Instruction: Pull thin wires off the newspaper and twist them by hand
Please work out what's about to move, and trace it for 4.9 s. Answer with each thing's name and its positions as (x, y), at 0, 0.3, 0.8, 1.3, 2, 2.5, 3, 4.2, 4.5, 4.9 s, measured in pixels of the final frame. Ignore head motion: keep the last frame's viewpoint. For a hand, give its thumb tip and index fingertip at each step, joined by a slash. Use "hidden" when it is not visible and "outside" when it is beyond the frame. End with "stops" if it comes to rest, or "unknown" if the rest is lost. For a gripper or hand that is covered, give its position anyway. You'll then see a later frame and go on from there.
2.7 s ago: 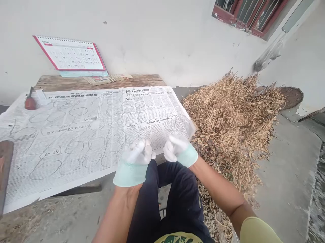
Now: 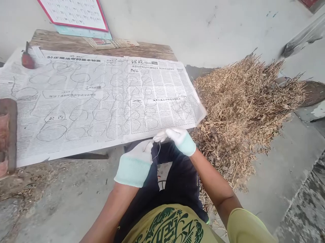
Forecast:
thin metal wire: (158, 150) (155, 150) (151, 150) (150, 149) (157, 151) (155, 153) (151, 146) (146, 153) stops
left hand: (151, 144)/(155, 146) (150, 144)/(149, 137) (145, 143)/(143, 135) (144, 143)/(144, 136) (150, 148)/(153, 143) (149, 148)/(153, 147) (147, 147)/(149, 150) (141, 148)/(140, 145) (140, 151)/(142, 147) (139, 150)/(141, 145)
right hand: (164, 129)/(156, 139) (162, 130)/(154, 141) (157, 139)/(152, 148) (151, 145)/(154, 156) (155, 144)/(154, 148) (153, 146)/(157, 153) (154, 145)/(148, 150) (150, 145)/(144, 149) (151, 148)/(145, 148) (150, 145)/(151, 150)

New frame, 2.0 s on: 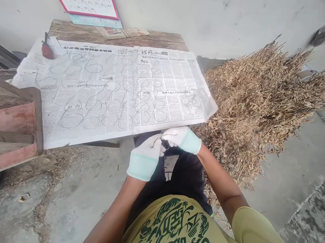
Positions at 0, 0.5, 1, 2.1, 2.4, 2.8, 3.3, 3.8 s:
thin metal wire: (165, 144) (164, 146) (160, 138) (155, 144) (156, 145) (155, 144) (154, 143) (162, 140)
left hand: (158, 140)/(162, 136) (158, 140)/(161, 140) (156, 139)/(158, 142) (150, 140)/(149, 137) (149, 143)/(151, 139) (148, 141)/(149, 137) (148, 140)/(151, 138) (150, 134)/(154, 134)
right hand: (164, 137)/(163, 141) (162, 139)/(165, 146) (162, 138)/(157, 142) (159, 138)/(153, 141) (159, 140)/(153, 140) (158, 138)/(159, 142) (158, 138)/(162, 145) (170, 131)/(172, 141)

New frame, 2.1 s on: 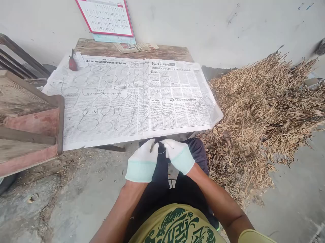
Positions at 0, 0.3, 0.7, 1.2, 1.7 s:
thin metal wire: (161, 150) (162, 151) (161, 150) (160, 149) (169, 145)
right hand: (165, 143)/(159, 146) (165, 146)/(160, 145) (164, 143)/(165, 148) (164, 144)/(167, 150) (176, 136)/(178, 147)

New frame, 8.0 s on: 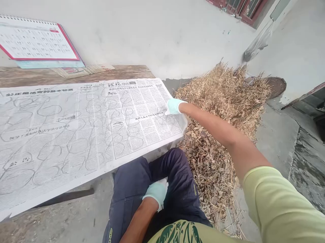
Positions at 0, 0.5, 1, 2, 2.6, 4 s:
left hand: (169, 198)/(169, 191) (169, 200)/(169, 191) (171, 195)/(170, 188) (166, 200)/(167, 186) (168, 195)/(166, 189) (169, 181)/(172, 176)

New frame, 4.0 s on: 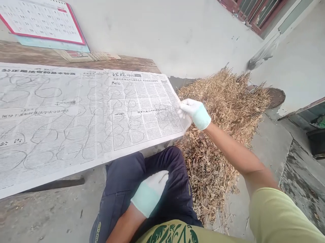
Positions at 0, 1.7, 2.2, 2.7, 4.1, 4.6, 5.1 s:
thin metal wire: (176, 110) (132, 182) (135, 188) (138, 190) (131, 171) (139, 173) (142, 175)
left hand: (165, 179)/(167, 175) (119, 168)/(124, 167) (123, 169)/(129, 173) (134, 173)/(137, 180) (141, 173)/(148, 177) unknown
right hand: (178, 106)/(178, 109) (150, 159)/(151, 171) (155, 167)/(160, 176) (153, 172)/(163, 177) (144, 163)/(145, 172) (140, 166)/(146, 174) (139, 169)/(146, 174)

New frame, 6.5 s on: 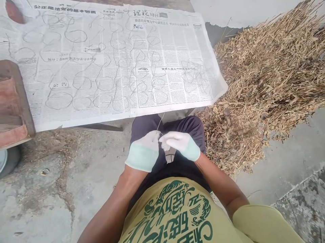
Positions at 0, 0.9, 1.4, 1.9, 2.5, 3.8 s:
left hand: (156, 135)/(160, 138) (158, 138)/(161, 139) (159, 140)/(161, 139) (158, 137)/(160, 140) (162, 133)/(164, 144) (156, 132)/(163, 130)
right hand: (164, 142)/(162, 143) (167, 139)/(166, 143) (167, 134)/(161, 129) (166, 132)/(162, 129) (168, 132)/(167, 140) (170, 129)/(170, 136)

